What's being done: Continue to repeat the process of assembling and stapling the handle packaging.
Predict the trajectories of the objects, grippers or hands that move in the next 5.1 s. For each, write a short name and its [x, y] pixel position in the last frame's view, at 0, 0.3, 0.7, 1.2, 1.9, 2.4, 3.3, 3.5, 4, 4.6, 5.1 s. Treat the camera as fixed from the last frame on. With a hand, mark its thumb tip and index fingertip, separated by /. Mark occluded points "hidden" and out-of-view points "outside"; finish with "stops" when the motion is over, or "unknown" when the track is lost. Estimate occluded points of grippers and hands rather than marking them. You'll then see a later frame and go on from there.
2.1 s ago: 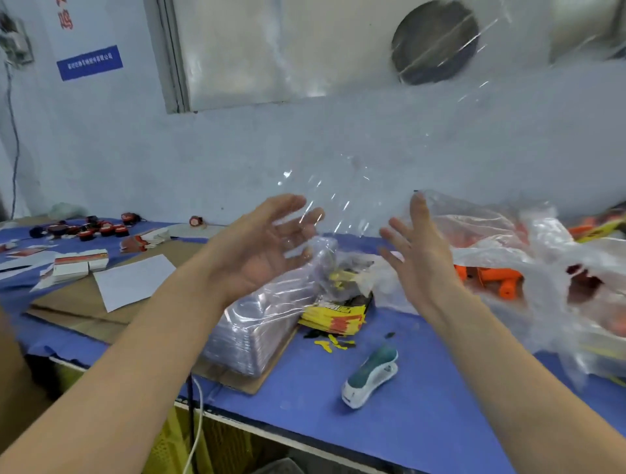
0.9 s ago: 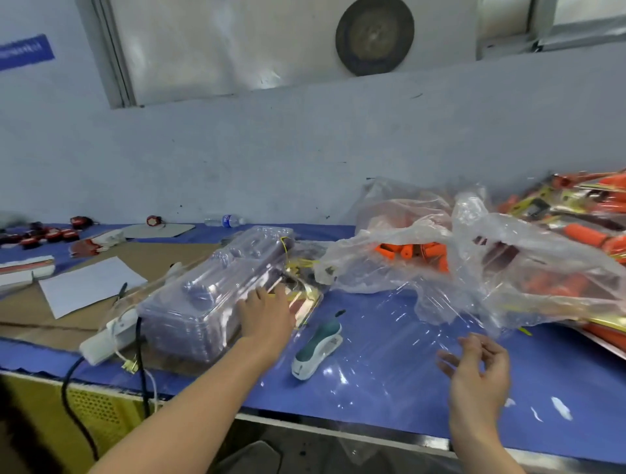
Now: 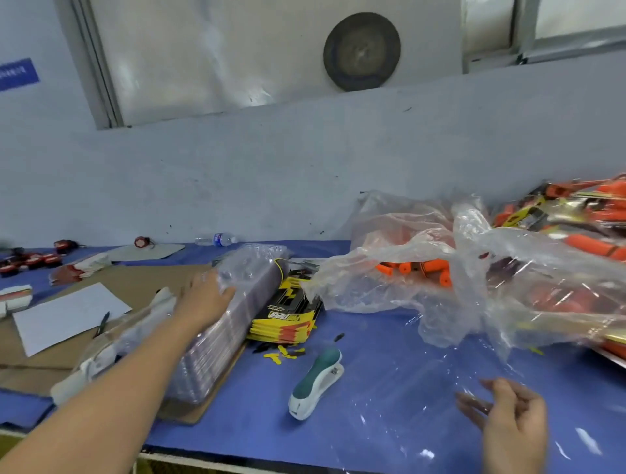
clear plastic clamshell: [450, 391] [525, 390] [504, 404] [497, 409] stops
black and yellow insert card: hidden hidden hidden hidden hidden hidden hidden hidden hidden [301, 313] [285, 313]
black and yellow insert card: hidden hidden hidden hidden hidden hidden hidden hidden hidden [304, 314] [289, 313]
left hand: [231, 288]/[215, 273] [350, 311]/[351, 294] [427, 404]/[424, 376] [411, 361]/[414, 346] [411, 273]/[408, 273] [310, 308]/[316, 304] [283, 313]/[281, 314] [284, 314]/[278, 315] [284, 326]/[273, 325] [283, 340]/[267, 333] [277, 300]/[276, 310]
right hand: [502, 381]/[504, 385] [545, 419]/[547, 426] [512, 459]/[502, 462] [457, 346]/[444, 336] [430, 317]/[425, 325] [373, 331]/[367, 335] [378, 343]/[367, 339] [366, 343]/[353, 331] [313, 340]/[311, 309] [306, 340]/[306, 326] [311, 334]/[306, 329]

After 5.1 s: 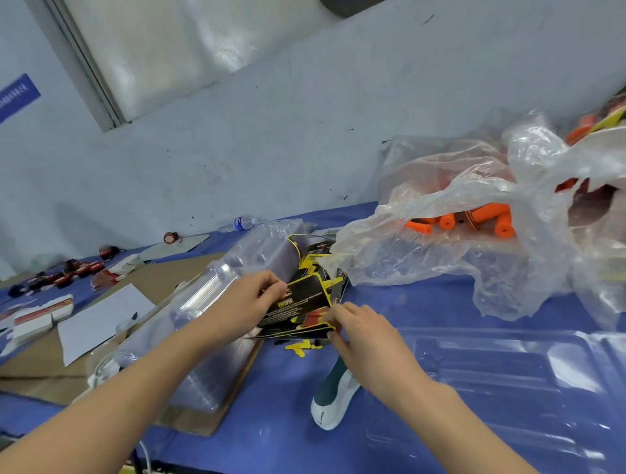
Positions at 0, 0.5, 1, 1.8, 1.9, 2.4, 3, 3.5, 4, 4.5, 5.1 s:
black and yellow insert card: [296, 298] [274, 245] [272, 157] [407, 285] [404, 292] [401, 292] [524, 256] [525, 271] [569, 258] [475, 255] [514, 373]
black and yellow insert card: [296, 300] [274, 248] [270, 159] [395, 285] [392, 292] [346, 274] [302, 257] [308, 310] [313, 326] stops
black and yellow insert card: [298, 327] [294, 318] [287, 353] stops
left hand: [284, 285]/[284, 296] [253, 199]/[245, 210] [228, 108]/[234, 132] [348, 289]/[351, 289] [348, 298]/[345, 292] [290, 286]/[299, 297] [293, 320]/[312, 295] [297, 346]/[296, 298] [442, 351]/[408, 277] [420, 294]/[422, 323] [446, 376]/[445, 338]
right hand: [328, 323]/[322, 316] [325, 334]/[322, 335] [330, 270]/[334, 249] [472, 267]/[469, 286] [464, 272]/[464, 295] [469, 259]/[454, 269] [554, 219]/[528, 210] [610, 213]/[567, 210] outside/[611, 187] outside/[620, 241] outside

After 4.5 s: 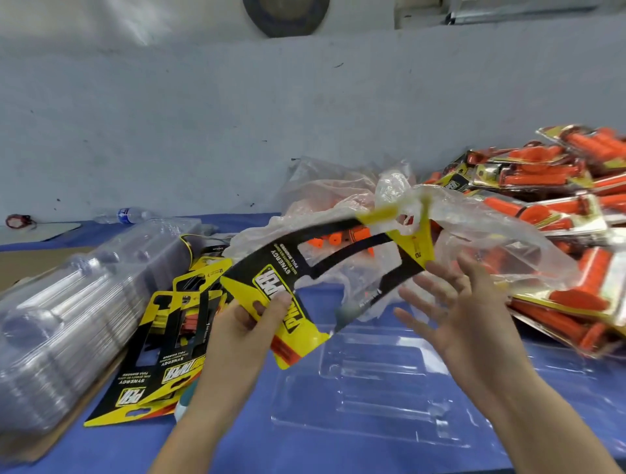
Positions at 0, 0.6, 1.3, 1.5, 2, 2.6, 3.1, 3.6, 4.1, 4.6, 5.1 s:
black and yellow insert card: [333, 264] [351, 359] [364, 378] [364, 380] [365, 379] [364, 376] [358, 378] [357, 376] [366, 376] stops
left hand: [287, 294]/[287, 320] [303, 366]/[306, 334] [280, 374]/[311, 334] [261, 354]/[294, 331] [309, 368]/[317, 345] [302, 354]/[302, 334] [453, 462]/[453, 432] [457, 460]/[454, 421] [278, 357]/[286, 350] [281, 386]/[281, 372] [286, 396]/[290, 357]
right hand: [452, 255]/[421, 262] [473, 319]/[429, 294] [443, 336]/[428, 326] [441, 337]/[428, 326] [440, 336]/[428, 337] [442, 335]/[432, 339] [440, 339]/[432, 342] [443, 338]/[436, 343] [434, 332]/[422, 325] [381, 339]/[367, 329] [375, 337]/[361, 326]

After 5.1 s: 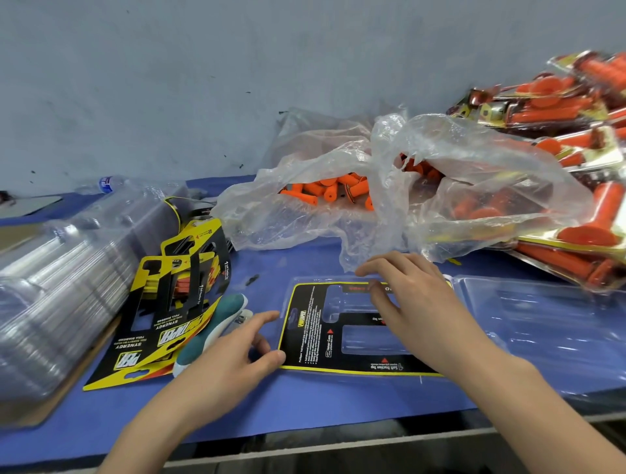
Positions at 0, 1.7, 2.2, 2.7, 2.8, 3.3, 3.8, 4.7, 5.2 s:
orange handlebar grip: hidden hidden hidden [320, 178] [316, 180] [338, 202] [295, 202] [373, 298] [370, 304]
right hand: [375, 286]/[360, 275] [409, 221]/[394, 226] [423, 224]/[410, 229] [413, 228]/[399, 212] [393, 230]/[385, 194] [318, 206]/[326, 197] [325, 199]/[324, 187] [440, 269]/[429, 258] [433, 274]/[421, 267]

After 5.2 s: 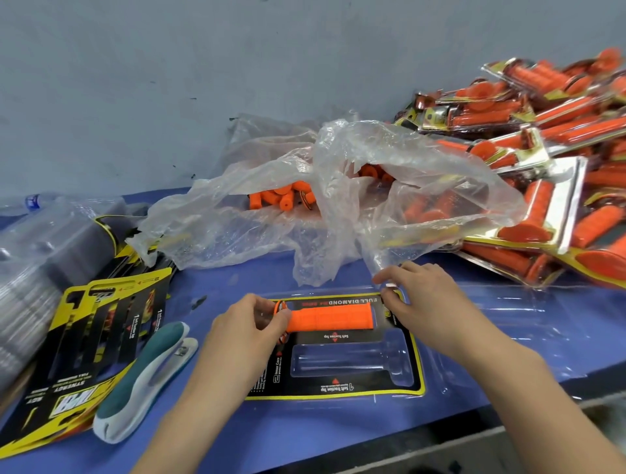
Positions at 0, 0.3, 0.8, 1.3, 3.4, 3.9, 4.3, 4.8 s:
left hand: [287, 305]/[277, 314] [265, 289]/[264, 309] [248, 260]/[255, 278] [380, 219]/[387, 210] unknown
right hand: [383, 282]/[372, 276] [384, 279]/[372, 273] [378, 252]/[366, 248] [425, 162]/[414, 171] unknown

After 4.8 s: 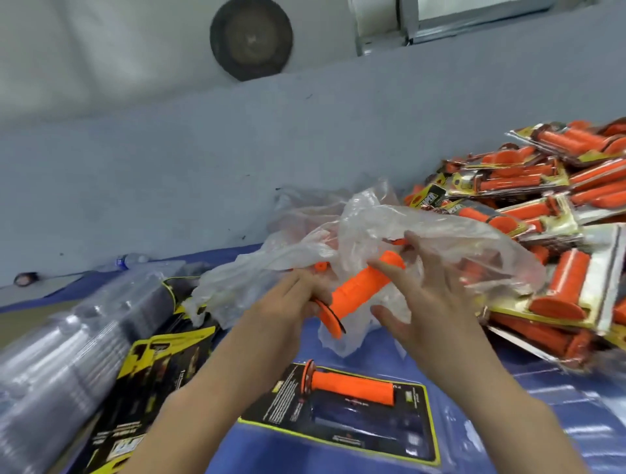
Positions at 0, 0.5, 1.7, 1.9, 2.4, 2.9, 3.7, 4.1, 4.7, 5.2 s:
orange handlebar grip: [360, 288] [334, 313] [363, 352] [356, 357] [347, 359] [356, 384] [376, 425] [361, 434] [364, 430] [363, 437]
left hand: [304, 310]/[332, 301] [300, 316]/[296, 313] [380, 373]/[371, 338] [359, 377]/[367, 342] [344, 372]/[358, 341] [350, 394]/[366, 367] [374, 423]/[387, 396] [304, 373]/[311, 361] [247, 398]/[252, 391] [247, 404]/[249, 418]
right hand: [379, 314]/[373, 267] [343, 330]/[351, 300] [376, 326]/[389, 320] [373, 349]/[373, 322] [400, 345]/[393, 330] [435, 360]/[422, 323] [418, 386]/[388, 382] [428, 373]/[407, 352] outside [541, 464]/[521, 457]

